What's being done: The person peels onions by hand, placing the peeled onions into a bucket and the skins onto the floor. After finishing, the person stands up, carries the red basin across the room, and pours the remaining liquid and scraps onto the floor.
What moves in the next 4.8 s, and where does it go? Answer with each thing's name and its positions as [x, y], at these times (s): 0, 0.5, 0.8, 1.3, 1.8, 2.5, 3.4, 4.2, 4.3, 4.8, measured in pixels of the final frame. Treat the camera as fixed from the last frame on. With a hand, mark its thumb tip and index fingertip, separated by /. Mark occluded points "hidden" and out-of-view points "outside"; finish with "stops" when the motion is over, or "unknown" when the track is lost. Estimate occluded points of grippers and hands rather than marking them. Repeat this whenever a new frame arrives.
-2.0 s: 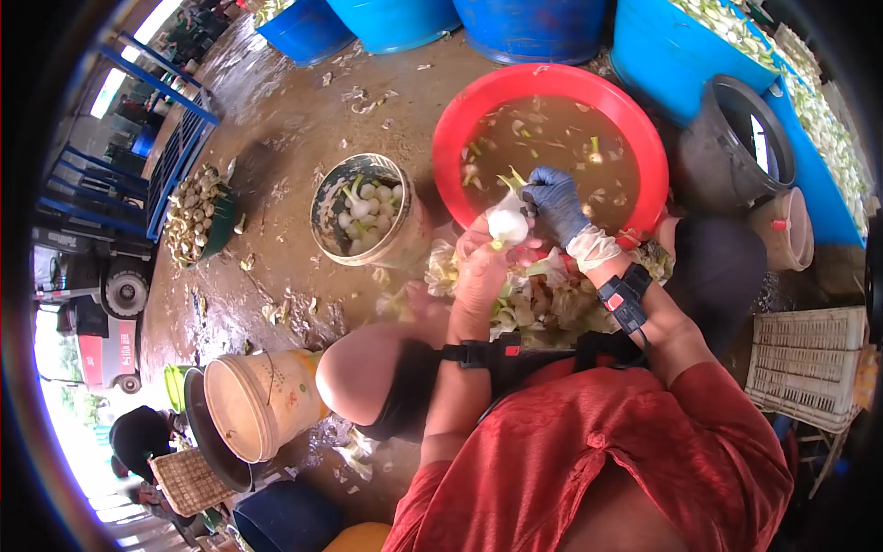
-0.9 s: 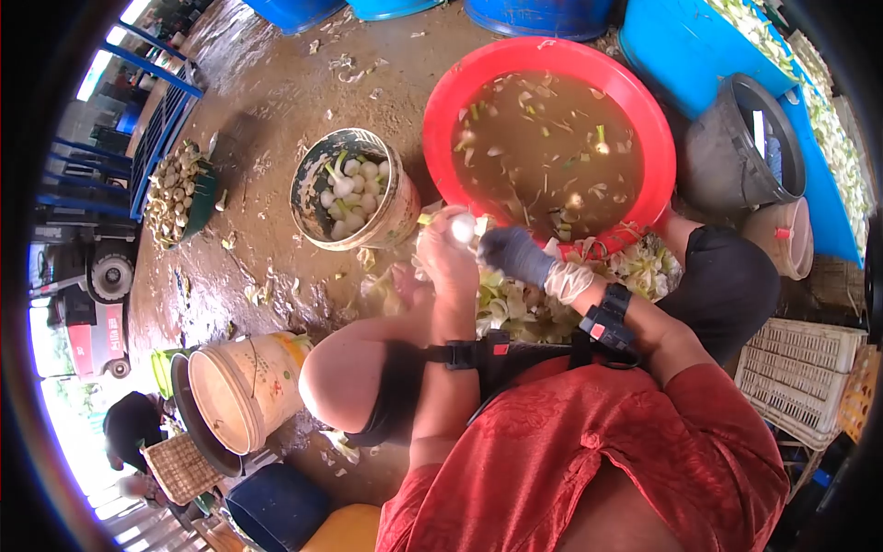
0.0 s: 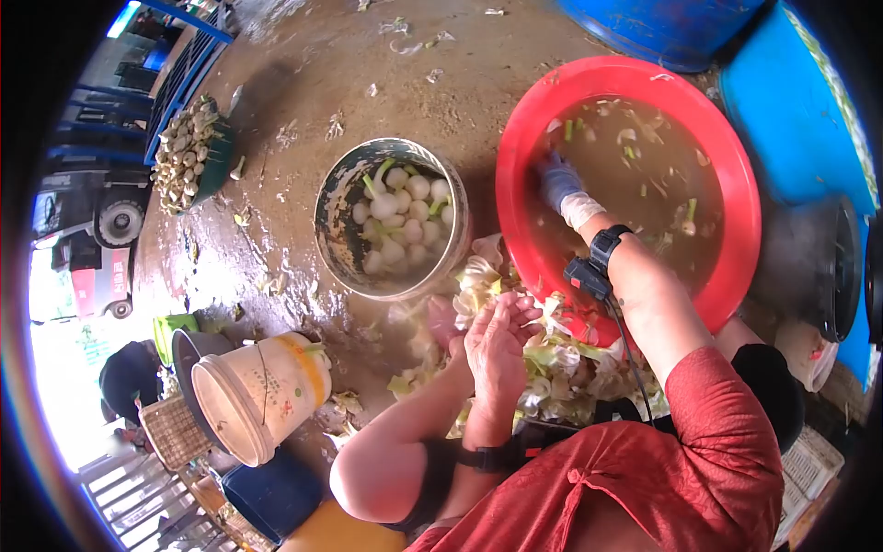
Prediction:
small white onion with green stem: hidden hidden hidden [556, 257] [546, 269] [551, 278] [556, 294] [562, 308] [561, 309] [568, 312]
left hand: [500, 305]/[513, 297] [510, 322]/[522, 315] [515, 318]/[526, 313] [526, 319]/[537, 314] [537, 350]/[548, 340] [597, 391]/[575, 367] [570, 375]/[593, 365] [609, 405]/[590, 364] [607, 405]/[587, 364] [621, 418]/[601, 375]
right hand: [540, 181]/[539, 160] [580, 223]/[590, 208] [560, 215]/[562, 188] [562, 287]/[551, 274] [583, 365]/[586, 333] [589, 349]/[583, 352] [604, 374]/[603, 362] [601, 391]/[606, 380] [605, 401]/[609, 389] [611, 376]/[612, 365]

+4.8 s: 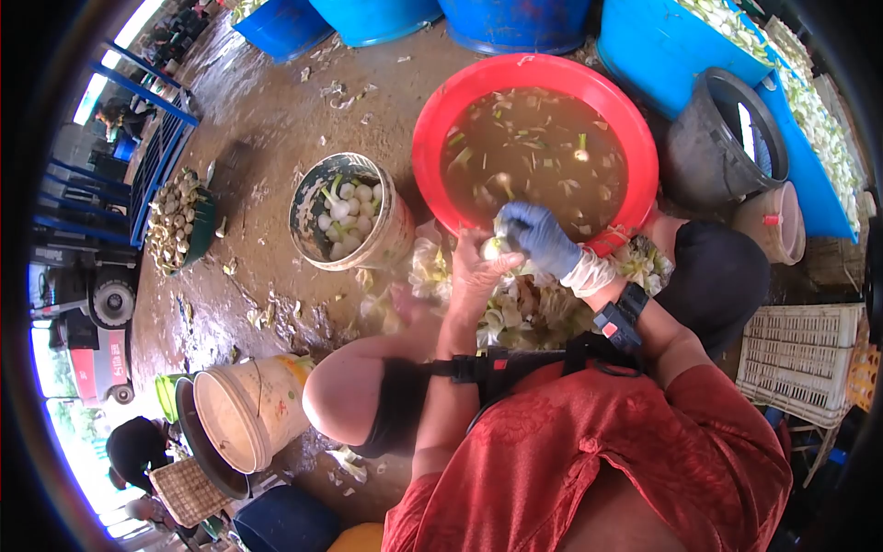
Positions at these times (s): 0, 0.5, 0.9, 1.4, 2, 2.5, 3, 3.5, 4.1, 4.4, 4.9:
small white onion with green stem: [494, 247] [490, 239] [493, 237] [447, 233] [355, 209] stops
white onion with pale green stem: [504, 181] [504, 181] [504, 181] [504, 181] [461, 180] [438, 181] [475, 219] [469, 233] [480, 228] [475, 234] [473, 242]
left hand: [521, 256]/[493, 232] [504, 250]/[486, 220] [487, 237]/[486, 216] [400, 232]/[423, 213] [431, 214]/[443, 211] [438, 214]/[449, 217] [492, 225]/[469, 209] [450, 221]/[465, 218] [470, 217]/[480, 214] [458, 222]/[474, 217] [465, 223]/[473, 208]
right hand: [502, 231]/[498, 223] [522, 207]/[516, 198] [505, 221]/[503, 219] [502, 305]/[497, 294] [475, 200]/[476, 185] [478, 207]/[471, 196] [486, 194]/[491, 221] [491, 231]/[495, 227] [499, 218]/[496, 207] [503, 222]/[503, 207] [486, 238]/[485, 225]

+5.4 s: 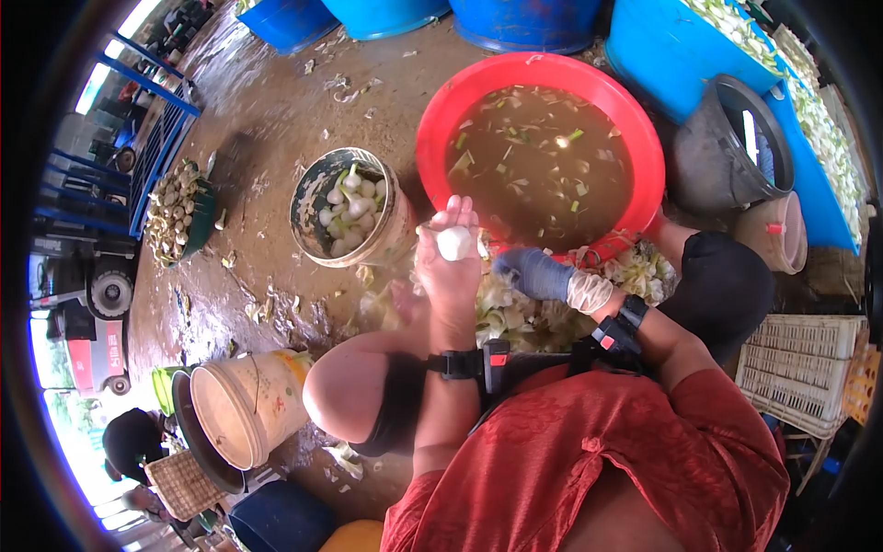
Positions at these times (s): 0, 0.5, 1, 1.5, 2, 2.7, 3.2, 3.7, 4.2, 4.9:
white onion with pale green stem: [457, 243] [397, 220] [351, 203] stops
white onion with bright green stem: [563, 141] [563, 141] [563, 141] [535, 161] [487, 198] [495, 227] [498, 224] [501, 232] [505, 231] [514, 233]
left hand: [420, 229]/[449, 215] [432, 226]/[439, 216] [403, 225]/[422, 217] [458, 207]/[470, 209] [463, 212]/[484, 216] [498, 234]/[483, 219] [486, 221]/[500, 226] [496, 224]/[494, 223] [510, 242]/[490, 217] [507, 242]/[505, 226]
right hand: [508, 276]/[498, 271] [502, 254]/[501, 233] [528, 195]/[529, 184] [555, 162]/[554, 155] [503, 200]/[496, 194] [497, 208]/[494, 224] [506, 222]/[501, 217] [518, 225]/[513, 220] [527, 247]/[520, 230] [539, 223]/[536, 224]

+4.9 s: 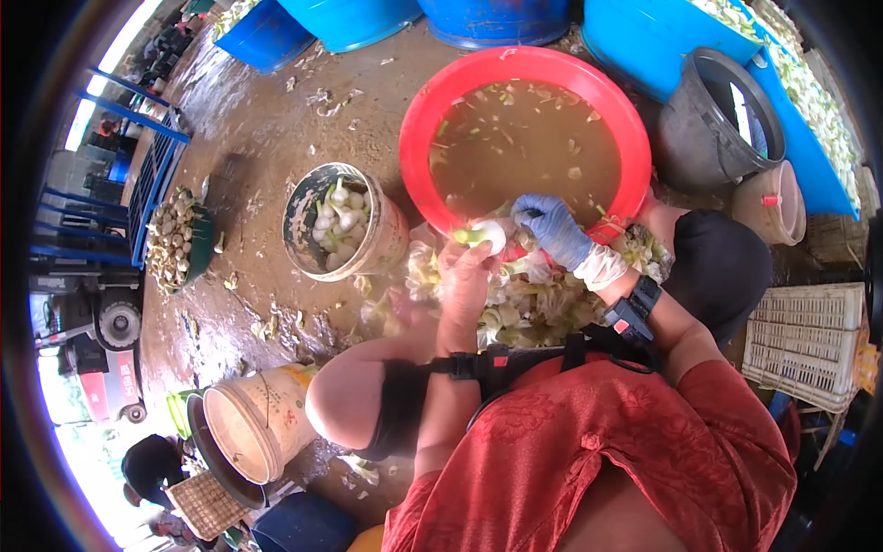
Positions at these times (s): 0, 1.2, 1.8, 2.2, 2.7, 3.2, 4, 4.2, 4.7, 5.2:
handful of wet onion skins: hidden hidden hidden [489, 110] [507, 221] [534, 255] [533, 260] hidden hidden hidden
left hand: [486, 243]/[484, 227] [471, 211]/[468, 211] [446, 127]/[444, 146] [492, 120]/[482, 119] [510, 213]/[517, 216] [537, 280]/[534, 270] [545, 288]/[536, 259] [539, 327]/[541, 314] [510, 252]/[515, 257] [494, 239]/[494, 238]
right hand: [518, 220]/[516, 222] [530, 200]/[536, 195] [563, 93]/[576, 94] [495, 119]/[502, 112] [524, 211]/[530, 211] [540, 286]/[539, 280] [556, 298]/[555, 254] [565, 328]/[548, 302] [625, 178]/[636, 164] [634, 174]/[635, 172]

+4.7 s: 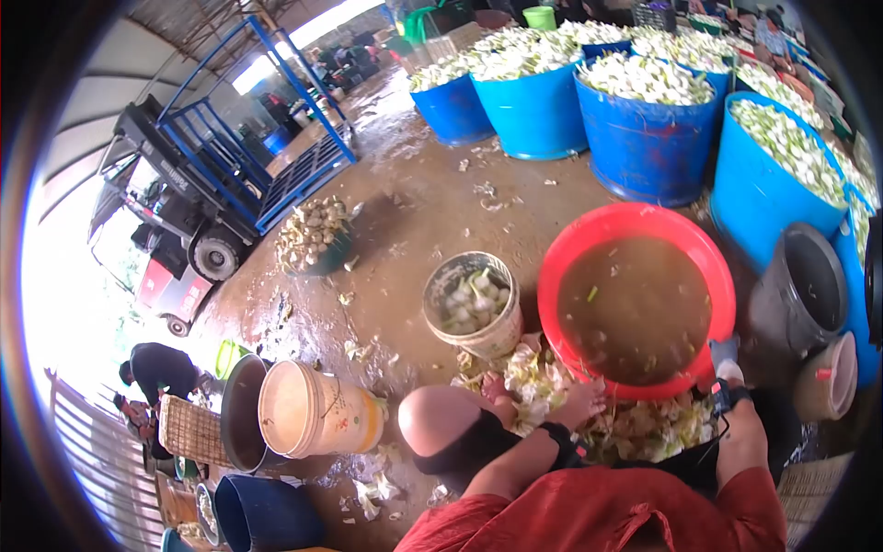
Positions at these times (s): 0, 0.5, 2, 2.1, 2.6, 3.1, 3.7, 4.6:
red plastic basin: [636, 301] [632, 296] [601, 231] [600, 230] [604, 231] [625, 246] [637, 270] [633, 267]
left hand: [597, 377]/[599, 384] [590, 363]/[590, 362] [555, 281]/[563, 290] [565, 288]/[572, 297] [618, 361]/[610, 345] [643, 362]/[646, 344] [565, 284]/[555, 279] [554, 243]/[550, 243]
right hand: [709, 343]/[721, 332] [714, 340]/[716, 338] [661, 152]/[665, 159] [660, 148]/[665, 155] [659, 153]/[668, 165] [697, 199]/[703, 210] [735, 282]/[733, 284] [729, 303]/[731, 303]

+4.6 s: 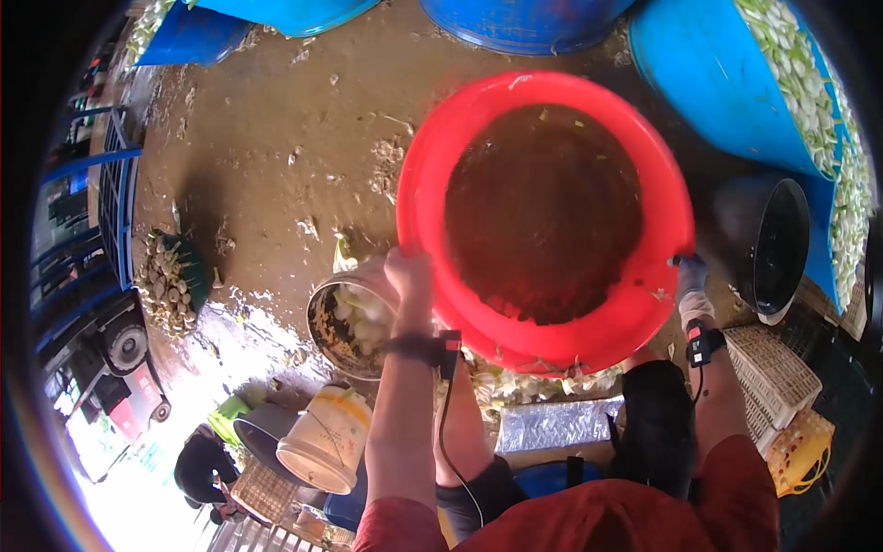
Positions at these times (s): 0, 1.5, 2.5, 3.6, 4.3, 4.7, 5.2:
left hand: [424, 254]/[417, 249] [133, 494]/[131, 490] [54, 323]/[55, 324] unknown

